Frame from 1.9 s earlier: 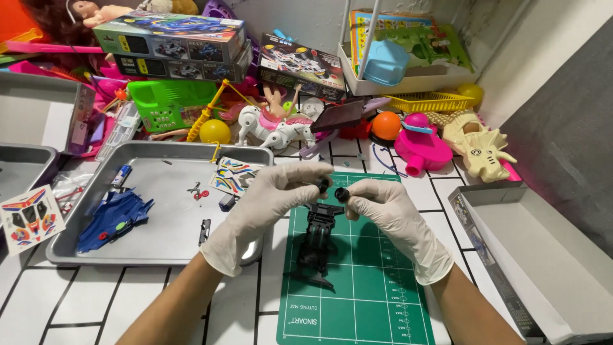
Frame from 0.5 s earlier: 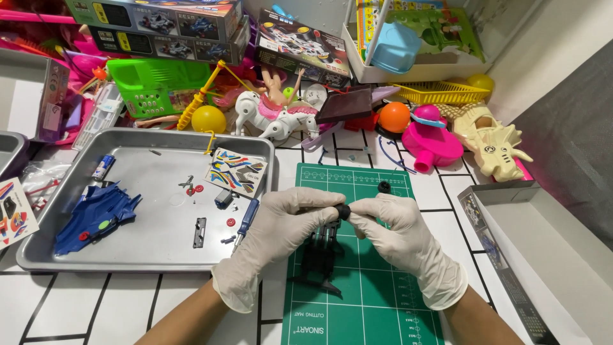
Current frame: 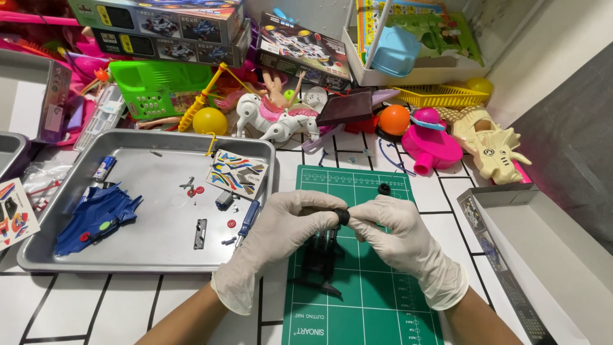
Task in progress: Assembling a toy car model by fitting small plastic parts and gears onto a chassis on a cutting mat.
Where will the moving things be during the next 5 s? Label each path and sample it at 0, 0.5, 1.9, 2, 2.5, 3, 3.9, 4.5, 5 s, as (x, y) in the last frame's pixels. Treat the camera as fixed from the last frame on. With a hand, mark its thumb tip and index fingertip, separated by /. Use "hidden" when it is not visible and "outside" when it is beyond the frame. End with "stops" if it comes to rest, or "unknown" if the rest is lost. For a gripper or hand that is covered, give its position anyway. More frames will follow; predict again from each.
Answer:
black toy tire: (343, 217) (343, 212) (340, 214) (342, 212) (336, 221) (339, 222) (341, 232) stops
left hand: (343, 218)/(344, 201) (342, 212)/(344, 194) (342, 211)/(343, 198) (343, 207)/(344, 195) (337, 213)/(338, 201) (342, 217)/(343, 205) (350, 245)/(328, 199) (340, 243)/(340, 222) (339, 241)/(337, 218)
right hand: (350, 212)/(342, 222) (349, 209)/(342, 216) (345, 211)/(339, 218) (346, 209)/(341, 216) (343, 215)/(337, 224) (346, 218)/(337, 227) (350, 225)/(340, 228) (350, 232)/(348, 235) (348, 231)/(345, 233)

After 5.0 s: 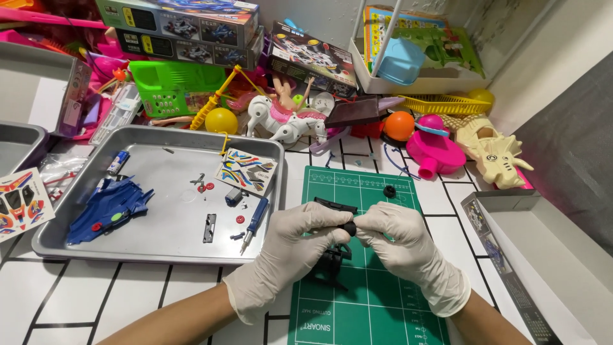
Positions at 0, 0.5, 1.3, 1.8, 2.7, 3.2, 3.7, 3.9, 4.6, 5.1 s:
black toy tire: (350, 228) (347, 219) (347, 228) (348, 228) (344, 229) (348, 218) (345, 231) (345, 229) (342, 216) (341, 225)
right hand: (357, 228)/(354, 230) (355, 226)/(348, 225) (355, 228)/(350, 230) (356, 229)/(351, 235) (356, 230)/(355, 243) (355, 222)/(355, 218) (360, 228)/(351, 233) (363, 226)/(353, 230) (351, 223)/(348, 220) (351, 224)/(348, 231)

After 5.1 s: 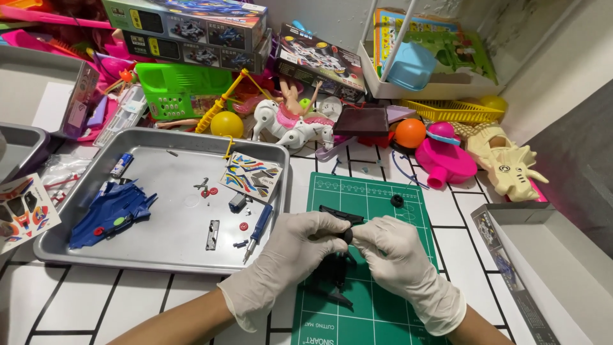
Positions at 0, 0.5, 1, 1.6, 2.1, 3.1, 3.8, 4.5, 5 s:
black toy tire: (348, 236) (350, 225) (346, 234) (347, 231) (343, 224) (348, 225) (378, 209) (406, 212) (405, 211)
small silver motor: (238, 203) (238, 203) (238, 203) (238, 203) (238, 203) (238, 203) (238, 203) (231, 206) (215, 181)
left hand: (348, 249)/(347, 227) (347, 232)/(349, 219) (347, 246)/(348, 226) (349, 246)/(350, 225) (347, 238)/(350, 209) (351, 230)/(351, 210) (336, 208)/(340, 190) (231, 194)/(232, 196) (232, 207)/(236, 196)
right hand: (358, 235)/(355, 242) (355, 233)/(354, 226) (354, 238)/(353, 244) (352, 236)/(354, 246) (356, 233)/(349, 237) (361, 226)/(344, 227) (387, 208)/(391, 201) (410, 213)/(411, 205) (422, 196)/(427, 182)

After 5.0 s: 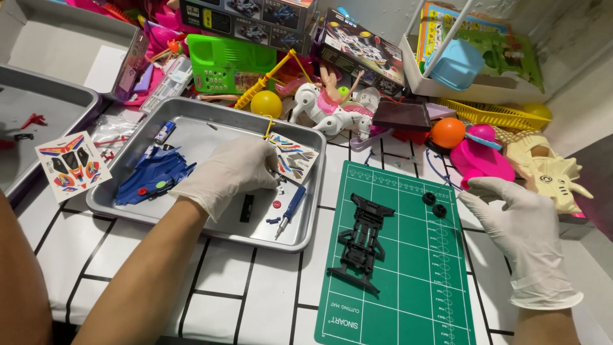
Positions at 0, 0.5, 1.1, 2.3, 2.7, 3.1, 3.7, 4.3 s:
small silver motor: (262, 156) (248, 128) (154, 51) (145, 44) (167, 54) (229, 87) (309, 156) (391, 216)
striped sticker sheet: (292, 157) (292, 157) (292, 157) (274, 130) (247, 160) stops
left hand: (270, 184)/(274, 174) (247, 135)/(257, 127) (161, 56)/(164, 34) (146, 42)/(154, 26) (173, 55)/(180, 40) (240, 90)/(241, 71) (323, 171)/(333, 136) (395, 227)/(404, 207)
right hand: (461, 195)/(469, 182) (477, 179)/(488, 163) (282, 207)/(269, 189) (283, 134)/(276, 123) (266, 146)/(255, 127) (308, 174)/(303, 168) (350, 180)/(338, 166) (414, 224)/(414, 214)

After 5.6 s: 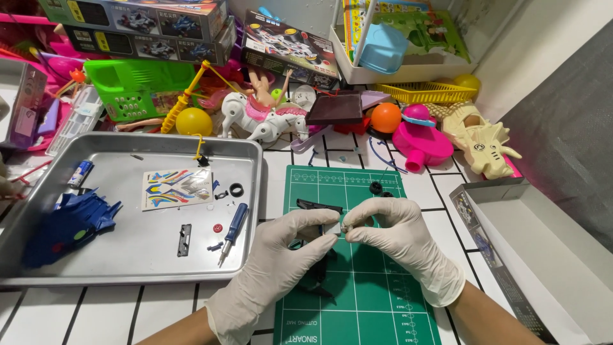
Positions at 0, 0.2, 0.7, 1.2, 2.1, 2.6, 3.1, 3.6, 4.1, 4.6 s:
tiny metal motor part: (344, 229) (345, 229) (342, 231) (338, 226) (337, 230) (335, 232) (333, 233) (344, 246) stops
left hand: (335, 238)/(336, 215) (336, 241)/(336, 212) (335, 241)/(335, 216) (330, 234)/(335, 215) (331, 237)/(338, 220) (331, 238)/(337, 231) (330, 232)/(338, 223) (335, 244)/(346, 234) stops
right hand: (345, 236)/(346, 223) (346, 237)/(348, 223) (343, 239)/(345, 224) (340, 236)/(341, 221) (339, 240)/(341, 226) (348, 230)/(332, 230) (335, 243)/(336, 229) (350, 255)/(344, 237) (355, 241)/(347, 238) (352, 242)/(347, 236)

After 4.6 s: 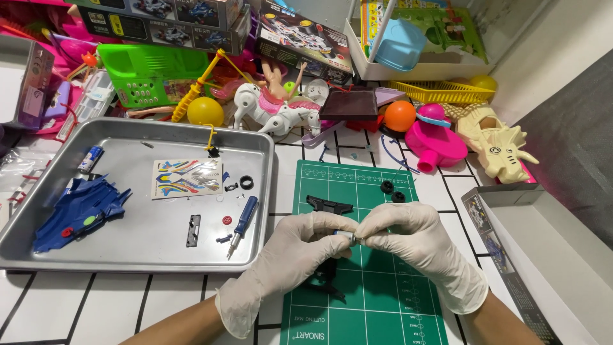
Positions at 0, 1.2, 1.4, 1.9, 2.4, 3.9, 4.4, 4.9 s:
small silver motor: (345, 236) (336, 237) (336, 239) (336, 240) (337, 237) (339, 244) (341, 223) (339, 220)
tiny metal motor part: (356, 239) (345, 240) (345, 244) hidden hidden hidden (354, 229) hidden
left hand: (349, 241)/(360, 229) (343, 240)/(346, 233) (343, 244)/(348, 235) (341, 244)/(347, 232) (343, 241)/(349, 230) (344, 244)/(350, 237) (342, 225)/(346, 208) (342, 227)/(349, 210)
right hand: (366, 240)/(361, 233) (347, 240)/(347, 240) (359, 243)/(349, 245) (346, 242)/(348, 243) (354, 238)/(351, 241) (365, 237)/(352, 247) (364, 227)/(358, 225) (362, 232)/(361, 222)

